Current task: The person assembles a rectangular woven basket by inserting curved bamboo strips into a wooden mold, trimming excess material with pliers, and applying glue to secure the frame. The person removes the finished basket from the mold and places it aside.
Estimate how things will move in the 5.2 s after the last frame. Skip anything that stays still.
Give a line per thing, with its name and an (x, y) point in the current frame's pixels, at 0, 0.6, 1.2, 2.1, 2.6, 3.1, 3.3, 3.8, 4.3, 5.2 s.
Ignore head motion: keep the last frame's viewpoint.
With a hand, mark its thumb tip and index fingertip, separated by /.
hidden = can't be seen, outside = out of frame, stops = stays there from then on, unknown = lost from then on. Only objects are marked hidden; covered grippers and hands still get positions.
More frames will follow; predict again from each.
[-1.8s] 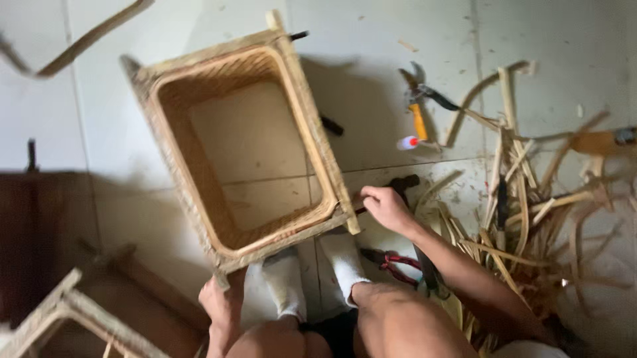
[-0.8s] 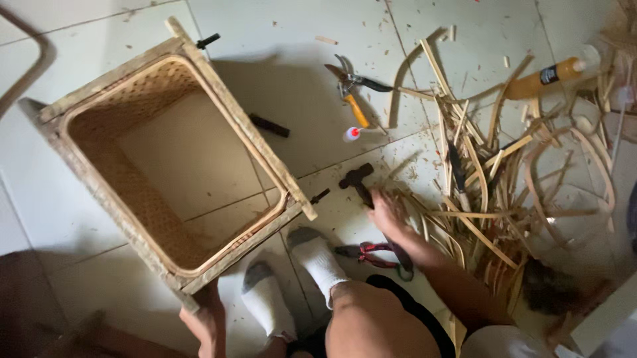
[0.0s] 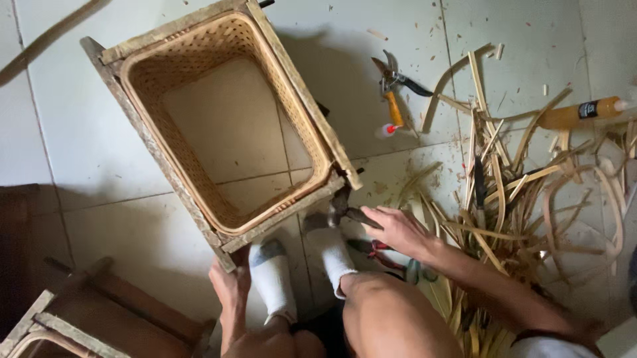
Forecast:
rectangular wooden mold: (225, 127) (233, 129) (239, 129) (226, 131) (228, 129) (219, 137) (222, 137) (204, 146) (217, 139) (235, 142)
hammer: (376, 224) (365, 224) (286, 98) (367, 230) (381, 237) stops
wooden-handled knife: (480, 197) (480, 197) (480, 197) (480, 197) (480, 197) (480, 197) (480, 197) (480, 197) (480, 213) (320, 99)
left hand: (246, 242)/(235, 244) (246, 241)/(239, 236) (231, 251)/(226, 247) (251, 254)/(241, 247) (261, 225)/(251, 222) (251, 243)/(239, 244) (247, 243)/(234, 247) (213, 252)/(206, 247) (237, 245)/(230, 243) (263, 244)/(253, 240)
right hand: (363, 234)/(358, 217) (369, 228)/(370, 229) (292, 88)/(279, 87) (361, 233)/(361, 218) (343, 202)/(353, 169) (342, 210)/(346, 187) (341, 211)/(346, 190) (421, 233)/(423, 225) (469, 208)/(474, 203) (305, 77)/(307, 88)

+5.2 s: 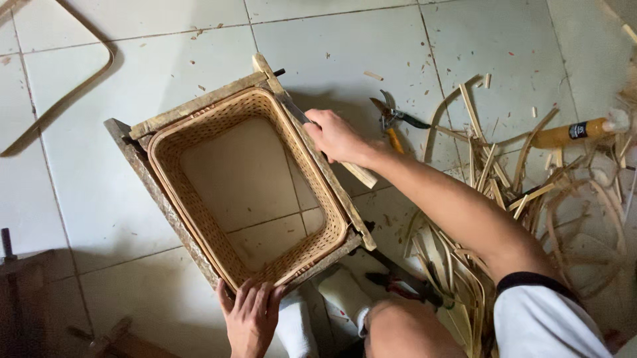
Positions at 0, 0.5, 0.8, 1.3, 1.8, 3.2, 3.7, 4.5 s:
rectangular wooden mold: (245, 187) (245, 188) (245, 187) (245, 189) (260, 201) stops
wooden-handled knife: (326, 144) (329, 140) (344, 117) (346, 153) (280, 69) (463, 214) (473, 228) (473, 228)
left hand: (279, 287)/(269, 283) (283, 288)/(272, 281) (284, 286)/(273, 279) (284, 287)/(272, 280) (191, 186)/(139, 170) (205, 237)/(168, 218) (211, 249)/(181, 227) (214, 266)/(182, 236)
right hand: (309, 123)/(311, 132) (308, 117)/(313, 127) (311, 108)/(309, 119) (323, 141)/(328, 153) (256, 82)/(266, 87) (437, 200)/(435, 176) (320, 188)/(320, 146) (334, 192)/(327, 161)

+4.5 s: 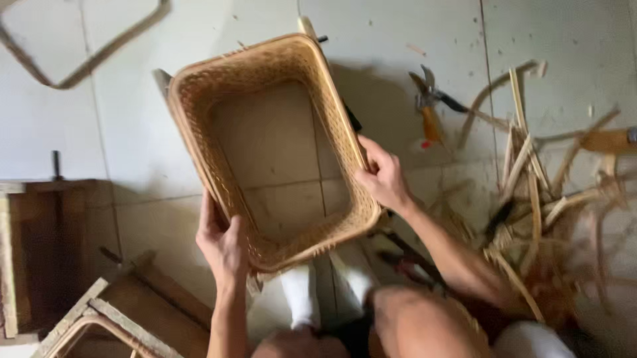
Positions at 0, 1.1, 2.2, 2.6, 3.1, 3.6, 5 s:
woven bamboo basket: (274, 154) (231, 76) (261, 65) (264, 49) (133, 64) (210, 56) outside
left hand: (235, 224)/(209, 190) (218, 205)/(184, 176) (196, 155)/(166, 128) (207, 148)/(177, 125) (248, 145)/(247, 118) (142, 177)/(188, 146) (31, 105)/(38, 112)
right hand: (360, 171)/(358, 138) (368, 116)/(379, 50) (383, 169)/(398, 121) (464, 141)/(457, 115) (336, 163)/(326, 125) (347, 108)/(338, 90) (429, 214)/(430, 191)

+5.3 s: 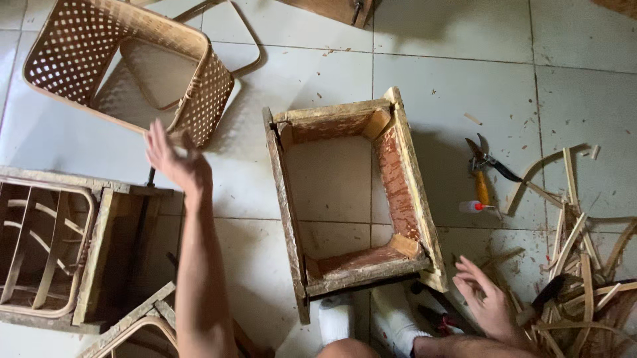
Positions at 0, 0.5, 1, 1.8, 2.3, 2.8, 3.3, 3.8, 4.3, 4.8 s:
woven bamboo basket: (129, 72) (129, 69) (143, 94) stops
rectangular wooden mold: (352, 201) (352, 201) (352, 202) (344, 195) (331, 192) (334, 191) (330, 190) (336, 191) stops
left hand: (183, 128)/(155, 120) (185, 113)/(187, 106) (181, 125)/(172, 97) (282, 288)/(286, 276) (302, 287)/(294, 281) (333, 284)/(332, 272) (335, 295)/(334, 275) (323, 290)/(332, 270) (304, 290)/(295, 278) (318, 293)/(302, 276)
right hand: (459, 285)/(464, 259) (462, 293)/(465, 272) (431, 295)/(448, 268) (409, 267)/(417, 269) (404, 273)/(417, 264) (402, 277)/(411, 261) (396, 276)/(403, 265) (398, 278)/(409, 266) (397, 271)/(408, 257) (400, 277)/(411, 258)

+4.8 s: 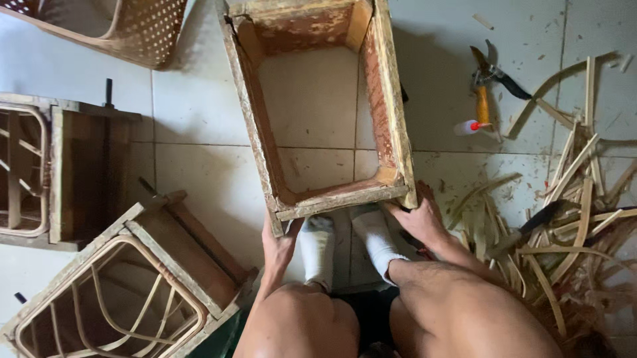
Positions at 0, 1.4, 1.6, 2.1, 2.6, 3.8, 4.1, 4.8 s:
rectangular wooden mold: (318, 107) (330, 129) (330, 137) (314, 132) (313, 139) (321, 140) (319, 140) (315, 142)
left hand: (301, 218)/(286, 203) (274, 53)/(249, 21) (278, 51)/(261, 31) (275, 54)/(255, 49) (177, 24)/(153, 17) (245, 25)/(245, 53) (241, 26)/(246, 47) (234, 33)/(245, 54)
right hand: (388, 202)/(401, 183) (383, 128)/(412, 99) (370, 103)/(379, 103) (369, 108)/(390, 82) (382, 88)/(381, 82) (370, 13)/(348, 27) (368, 18)/(348, 31) (364, 26)/(347, 37)

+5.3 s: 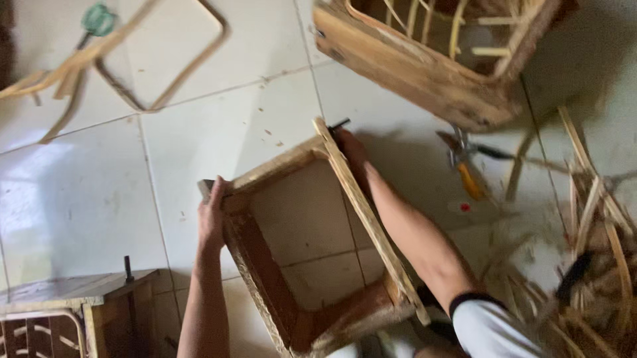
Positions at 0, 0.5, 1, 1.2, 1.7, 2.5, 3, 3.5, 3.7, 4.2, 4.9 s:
rectangular wooden mold: (314, 247) (297, 251) (289, 252) (287, 255) (293, 253) (289, 219) (302, 216) (302, 215) (285, 215) (281, 225) (286, 226)
left hand: (218, 182)/(232, 186) (206, 186)/(222, 191) (202, 191)/(216, 198) (200, 192)/(214, 196) (205, 184)/(217, 193) (281, 332)/(289, 329) (316, 327)/(301, 314) (309, 318)/(301, 309) (297, 324)/(293, 318) (290, 333)/(282, 321) (290, 331)/(282, 320)
right hand: (330, 131)/(321, 141) (327, 144)/(320, 152) (321, 149)/(314, 156) (320, 148)/(315, 156) (315, 144)/(312, 151) (426, 301)/(418, 279) (414, 269)/(410, 267) (412, 273)/(407, 268) (409, 283)/(401, 277) (406, 285)/(401, 284) (410, 272)/(403, 267)

